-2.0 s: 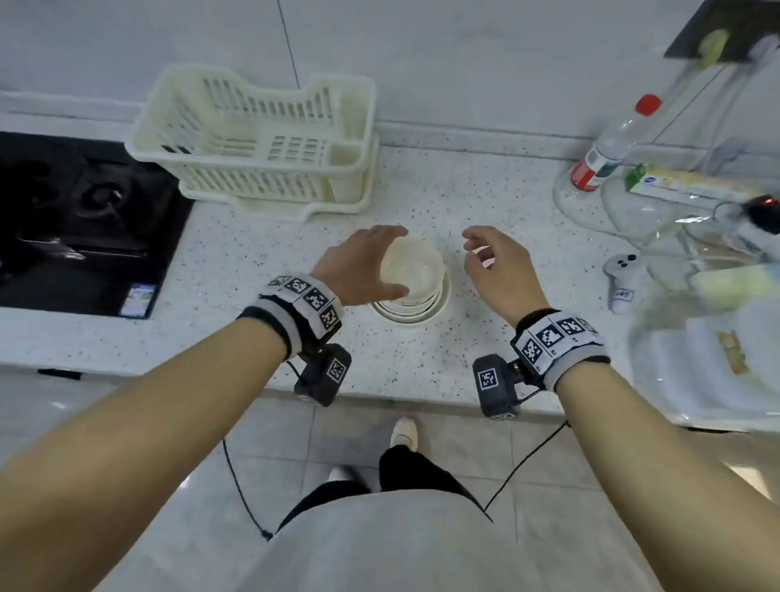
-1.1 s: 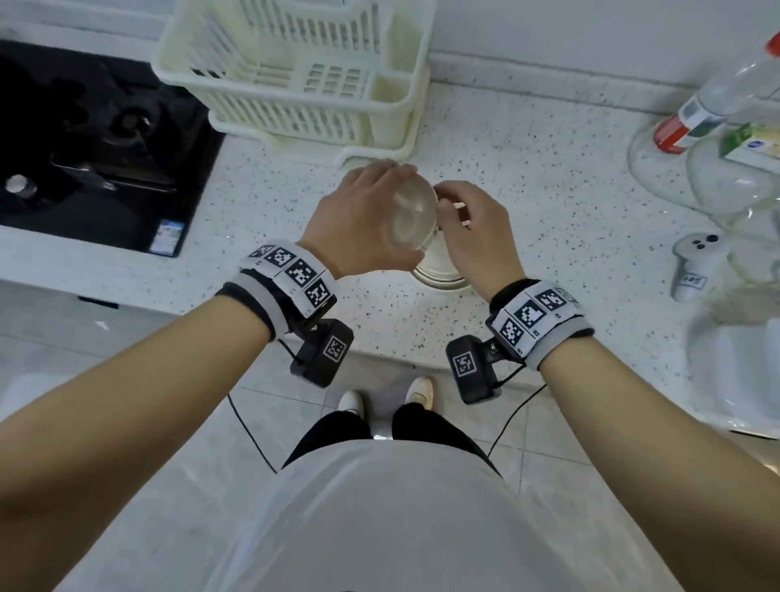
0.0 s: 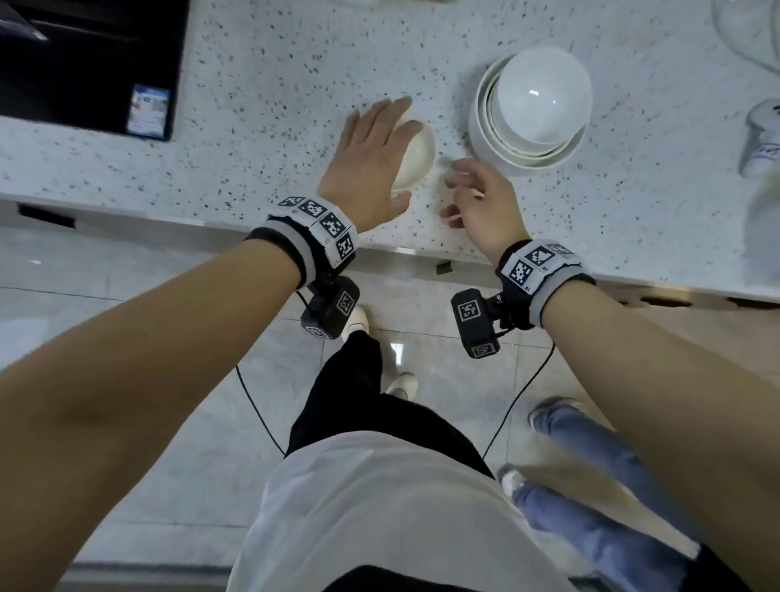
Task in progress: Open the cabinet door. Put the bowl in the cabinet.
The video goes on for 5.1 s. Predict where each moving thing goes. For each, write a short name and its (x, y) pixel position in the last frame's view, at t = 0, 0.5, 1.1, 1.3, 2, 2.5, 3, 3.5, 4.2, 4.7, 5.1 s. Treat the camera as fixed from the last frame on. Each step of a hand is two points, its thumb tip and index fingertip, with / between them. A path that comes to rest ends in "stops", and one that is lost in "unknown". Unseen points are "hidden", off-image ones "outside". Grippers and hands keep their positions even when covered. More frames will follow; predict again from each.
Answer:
cream striped bowl: (411, 156) (369, 137) (369, 137) (369, 137) (369, 137) (369, 137) (369, 137) (369, 137) (395, 150) (526, 267) (589, 338)
gray cabinet door: (512, 276) (512, 276) (536, 274) (541, 282) (548, 343) (584, 366) (604, 395) stops
left hand: (404, 197)/(412, 133) (416, 296)/(446, 253) (413, 279)/(445, 246) (417, 287)/(445, 250) (514, 416)/(519, 407) (557, 449)/(568, 446) (572, 421)/(600, 415) (466, 278)/(494, 263) (366, 174)/(355, 149) (507, 276)/(515, 274) (582, 341)/(579, 343)
right hand: (464, 191)/(453, 166) (489, 314)/(480, 302) (452, 284)/(450, 272) (459, 325)/(451, 312) (552, 401)/(548, 403) (646, 477)/(637, 481) (632, 456)/(643, 438) (543, 297)/(524, 283) (423, 171)/(418, 157) (577, 286)/(573, 259) (641, 360)/(639, 345)

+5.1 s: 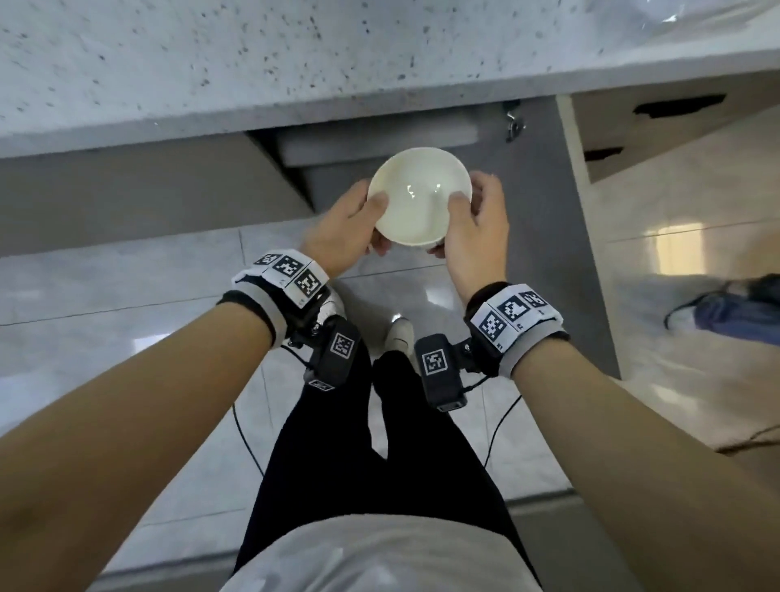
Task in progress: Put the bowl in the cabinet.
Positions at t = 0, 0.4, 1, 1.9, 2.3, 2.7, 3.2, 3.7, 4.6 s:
cream striped bowl: (420, 195) (423, 152) (431, 103) (421, 116) stops
small white bowl: outside outside outside outside outside outside outside (422, 45) (383, 195)
left hand: (381, 193)/(388, 200) (400, 162)/(394, 148) (406, 131)/(407, 111) (346, 193)/(363, 161) outside outside outside (347, 37)/(366, 68) (354, 208)/(363, 215)
right hand: (458, 194)/(460, 177) (442, 170)/(446, 147) (445, 117)/(443, 112) (414, 173)/(394, 172) outside outside outside outside/(451, 24) (412, 206)/(419, 186)

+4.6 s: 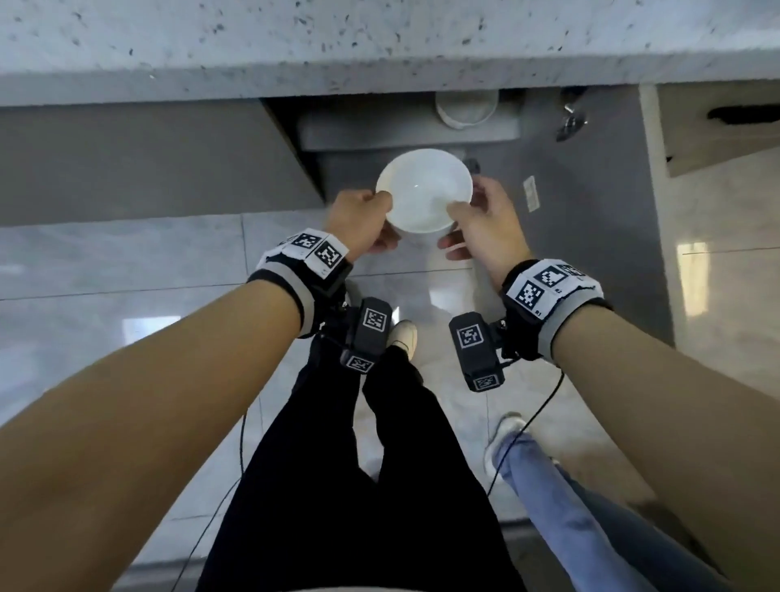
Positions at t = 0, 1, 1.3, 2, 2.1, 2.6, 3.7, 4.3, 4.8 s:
small white bowl: (424, 190) (380, 98) (386, 106) stops
left hand: (387, 203)/(397, 213) (360, 155)/(362, 122) (365, 174)/(372, 148) (247, 31)/outside outside outside outside outside outside
right hand: (457, 207)/(465, 183) (401, 118)/(404, 101) (417, 141)/(416, 129) outside outside outside outside outside outside

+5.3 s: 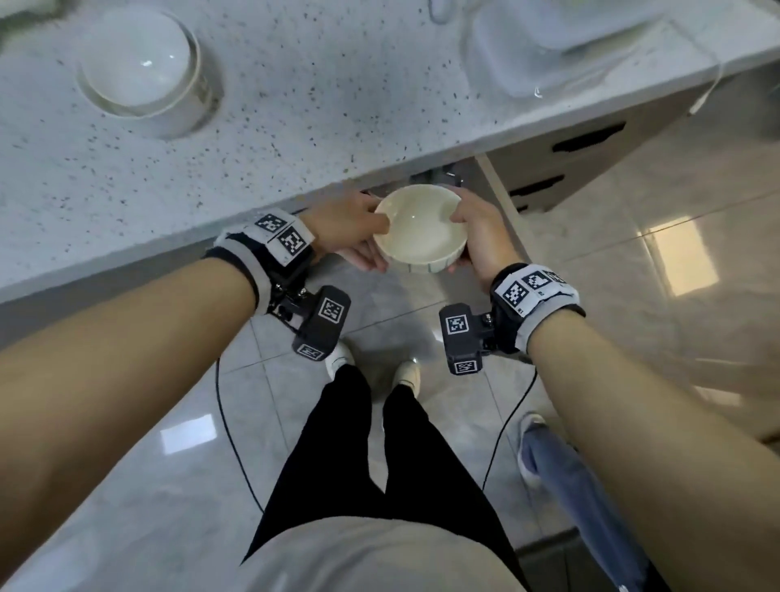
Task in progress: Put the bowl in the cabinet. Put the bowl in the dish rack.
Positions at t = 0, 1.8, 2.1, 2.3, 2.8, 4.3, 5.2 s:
cream striped bowl: (419, 227) (385, 185) (385, 187) (385, 187) (385, 187) hidden hidden
small white bowl: (136, 57) hidden hidden hidden hidden (146, 60) outside
right hand: (454, 214)/(428, 193) (402, 183)/(399, 187) (398, 184)/(399, 187) (407, 219)/(403, 208) (368, 229)/(352, 220) (168, 1)/(165, 0) outside

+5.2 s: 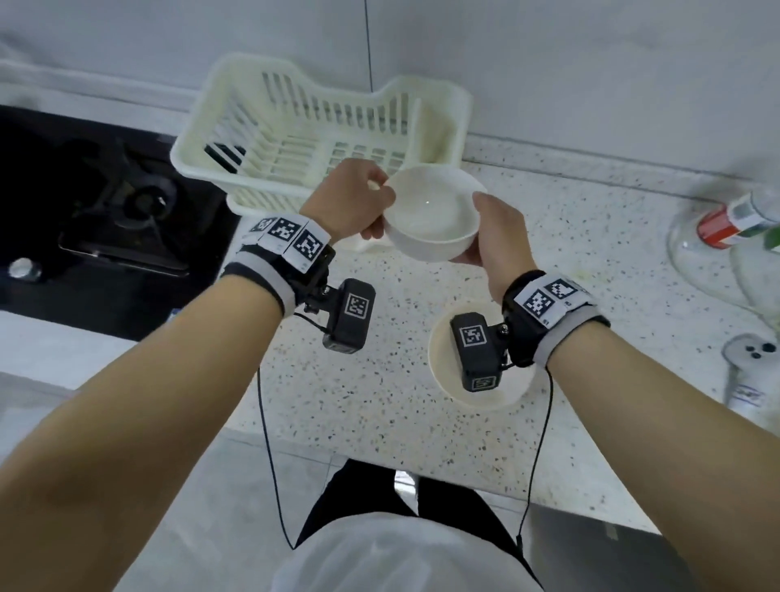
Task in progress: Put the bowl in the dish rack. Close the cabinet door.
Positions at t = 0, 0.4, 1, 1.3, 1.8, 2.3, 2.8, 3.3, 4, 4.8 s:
small white bowl: (433, 211) (391, 117) (366, 166) stops
large white bowl: (480, 356) (480, 356) (480, 356) (480, 356) (479, 352) (487, 344) (376, 288) (260, 91) (271, 127) (271, 195)
left hand: (385, 192)/(390, 195) (346, 134)/(354, 133) (333, 175)/(329, 179) (332, 159)/(327, 142) (447, 346)/(430, 334) (439, 352)/(439, 374) (315, 276)/(319, 305) (227, 137)/(244, 159) (259, 151)/(258, 155) (441, 338)/(459, 321)
right hand: (476, 196)/(459, 198) (438, 165)/(430, 154) (428, 181)/(417, 170) (437, 185)/(419, 172) (518, 330)/(510, 315) (543, 312)/(518, 328) (436, 266)/(404, 252) (383, 170)/(393, 151) (383, 183)/(395, 169) (496, 346)/(500, 309)

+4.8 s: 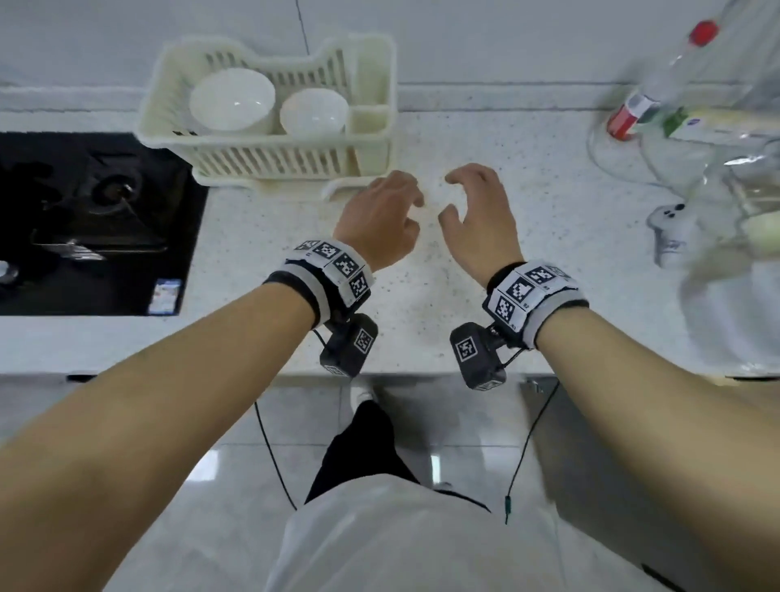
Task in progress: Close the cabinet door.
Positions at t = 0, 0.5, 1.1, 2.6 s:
gray cabinet door: (609, 488) (609, 488) (611, 438) (558, 389)
left hand: (402, 215)/(414, 202) (485, 410)/(490, 367) (465, 427)/(481, 358) (445, 421)/(481, 367)
right hand: (446, 206)/(444, 180) (643, 448)/(648, 428) (677, 500)/(702, 494) (524, 405)/(523, 396)

